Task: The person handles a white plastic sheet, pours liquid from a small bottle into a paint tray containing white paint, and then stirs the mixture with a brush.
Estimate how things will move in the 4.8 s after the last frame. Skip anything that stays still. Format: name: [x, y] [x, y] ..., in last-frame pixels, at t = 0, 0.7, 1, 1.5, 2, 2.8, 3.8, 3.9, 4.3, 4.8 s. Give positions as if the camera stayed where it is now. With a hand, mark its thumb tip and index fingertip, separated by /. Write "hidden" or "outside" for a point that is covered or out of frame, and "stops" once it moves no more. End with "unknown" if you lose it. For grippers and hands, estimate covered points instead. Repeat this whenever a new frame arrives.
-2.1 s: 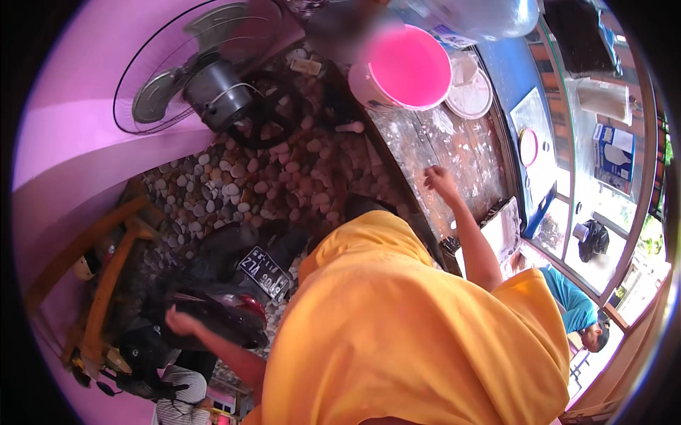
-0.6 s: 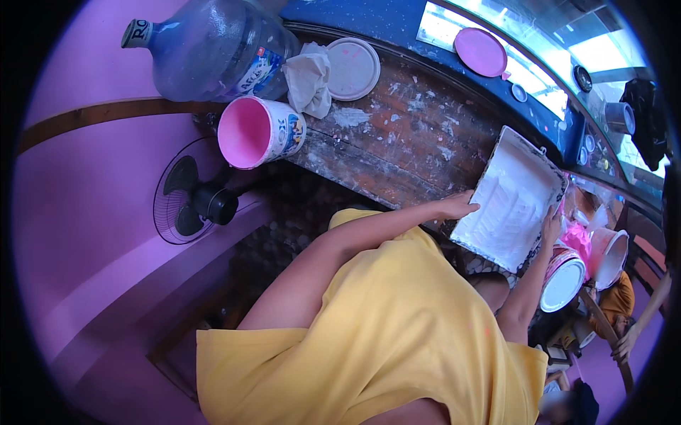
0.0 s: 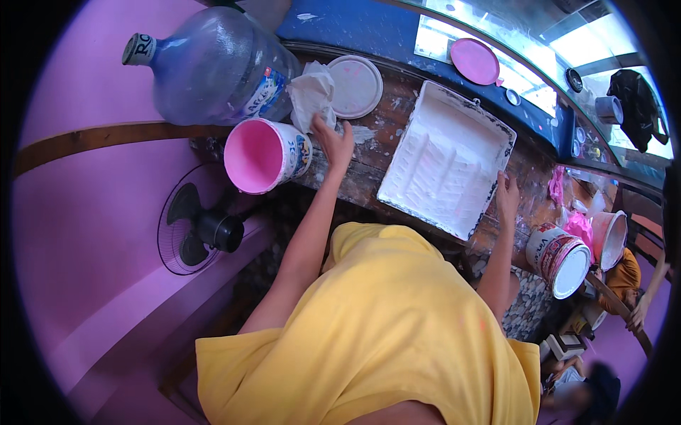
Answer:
white plastic bag of paint: [312, 96] [322, 92] [318, 78] [325, 122] [314, 138] [308, 134] [315, 117] [312, 117] [313, 123] [338, 125]
white paint bucket lid: [571, 272] [571, 272] [571, 272] [571, 272] [571, 272] [571, 272] [560, 265] [564, 266] [601, 292] [567, 267]
left hand: [346, 123]/[319, 111] [312, 99]/[308, 100] [301, 88]/[298, 91] [297, 143]/[286, 156] [294, 156]/[284, 165] [287, 146]/[282, 154] [296, 111]/[287, 120] [292, 112]/[284, 121] [297, 121]/[289, 128] [324, 132]/[317, 137]
right hand: [501, 172]/[506, 172] [498, 208]/[503, 201] [487, 185]/[496, 175] [337, 200]/[359, 140] [338, 206]/[349, 153] [343, 193]/[356, 163] [556, 296]/[550, 298] [566, 298]/[560, 298] [586, 320]/[586, 316] [559, 293]/[555, 294]

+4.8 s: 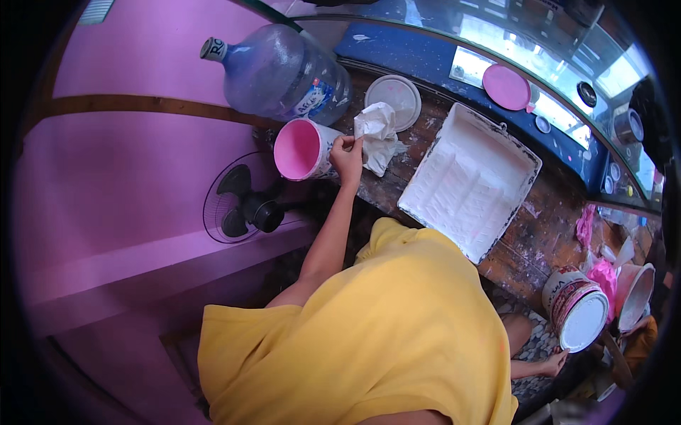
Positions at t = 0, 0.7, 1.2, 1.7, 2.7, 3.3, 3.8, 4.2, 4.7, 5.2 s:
white plastic bag of paint: [378, 136] [383, 121] [374, 134] [390, 132] [373, 150] [372, 137] [384, 130] [391, 136] stops
left hand: [362, 138]/[355, 142] [373, 126]/[369, 127] [376, 133]/[372, 133] [373, 138]/[369, 137] [381, 187]/[362, 137] [376, 180]/[359, 147] [376, 173]/[373, 149] [371, 175]/[367, 150] [379, 130]/[367, 105] [392, 108]/[392, 100]
right hand: [569, 347]/[565, 348] [594, 218]/[585, 214] [406, 160]/[429, 115] [397, 143]/[409, 113] [372, 151]/[372, 143] [367, 137]/[378, 131] [376, 144]/[403, 130] [498, 233]/[502, 231] [533, 276]/[522, 274] unknown

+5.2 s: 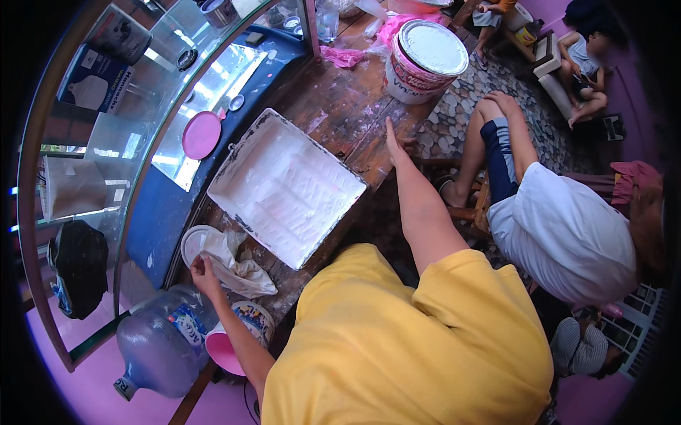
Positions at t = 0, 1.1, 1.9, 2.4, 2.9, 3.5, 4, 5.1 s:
white plastic bag of paint: [236, 265] [225, 267] [233, 258] [243, 270] [235, 275] [197, 270] [227, 204] [228, 156]
black plastic bag: [200, 376] [200, 376] [200, 376] [200, 376] [200, 376] [200, 376] [200, 376] [190, 363]
left hand: [207, 257]/[201, 254] [197, 281]/[197, 281] [216, 270]/[211, 270] [235, 273]/[231, 274] [224, 279]/[226, 284] [202, 272]/[205, 281] [223, 237]/[210, 239] [176, 351]/[175, 340]

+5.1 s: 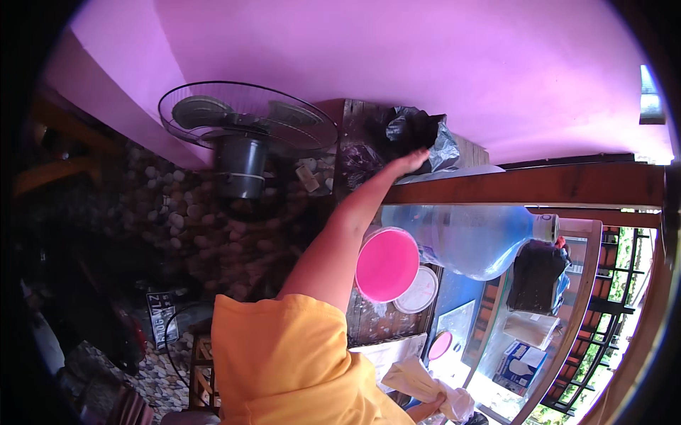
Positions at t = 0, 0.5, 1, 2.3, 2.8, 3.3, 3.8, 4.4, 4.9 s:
white plastic bag of paint: [426, 387] [407, 398] [405, 394] [363, 401] [366, 389] [374, 388] [378, 392] [380, 390] [387, 387]
black plastic bag: [415, 136] [445, 150] [428, 137] hidden hidden hidden hidden hidden hidden
left hand: [437, 157]/[433, 158] [444, 150]/[450, 149] [405, 125]/[404, 114] [375, 390]/[348, 395] [369, 392]/[354, 393] [378, 395]/[368, 398] [375, 400]/[369, 402] [373, 399]/[369, 403] [383, 399]/[372, 397]
right hand: [441, 371]/[445, 374] [431, 390]/[432, 392] [407, 399]/[410, 398] [385, 409]/[384, 405] [394, 386]/[382, 378] [399, 387]/[391, 379] [404, 393]/[394, 380] [397, 391]/[388, 379] [400, 386]/[395, 375]

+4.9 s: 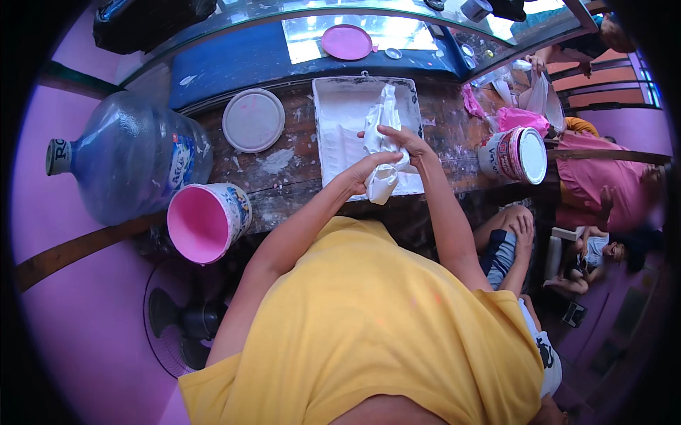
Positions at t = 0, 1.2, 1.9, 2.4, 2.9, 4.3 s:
white plastic bag of paint: [385, 145] [395, 146] [403, 137] [406, 139] [403, 140] [403, 146]
left hand: [402, 154]/[404, 161] [407, 149]/[417, 155] [415, 130]/[422, 136] [420, 135]/[427, 141] [417, 140]/[425, 144] [416, 143]/[424, 149]
right hand: [381, 127]/[369, 127] [388, 134]/[379, 133] [384, 109]/[373, 114] [384, 111]/[373, 122] [390, 105]/[381, 118] [381, 107]/[387, 113]

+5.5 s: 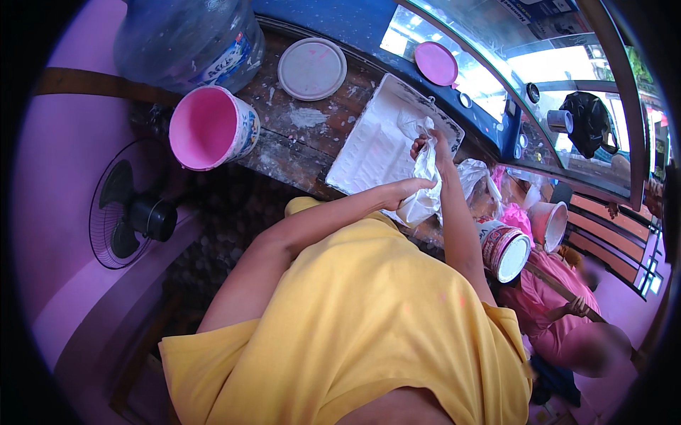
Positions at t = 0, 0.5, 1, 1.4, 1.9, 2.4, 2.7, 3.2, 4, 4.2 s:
left hand: [436, 184]/[438, 194] [437, 183]/[439, 192] [437, 184]/[439, 194] [438, 185]/[441, 197] [436, 185]/[438, 196] [435, 189]/[437, 201] [435, 191]/[436, 203] [436, 191]/[438, 202] [437, 197]/[436, 203] [438, 199]/[439, 199]

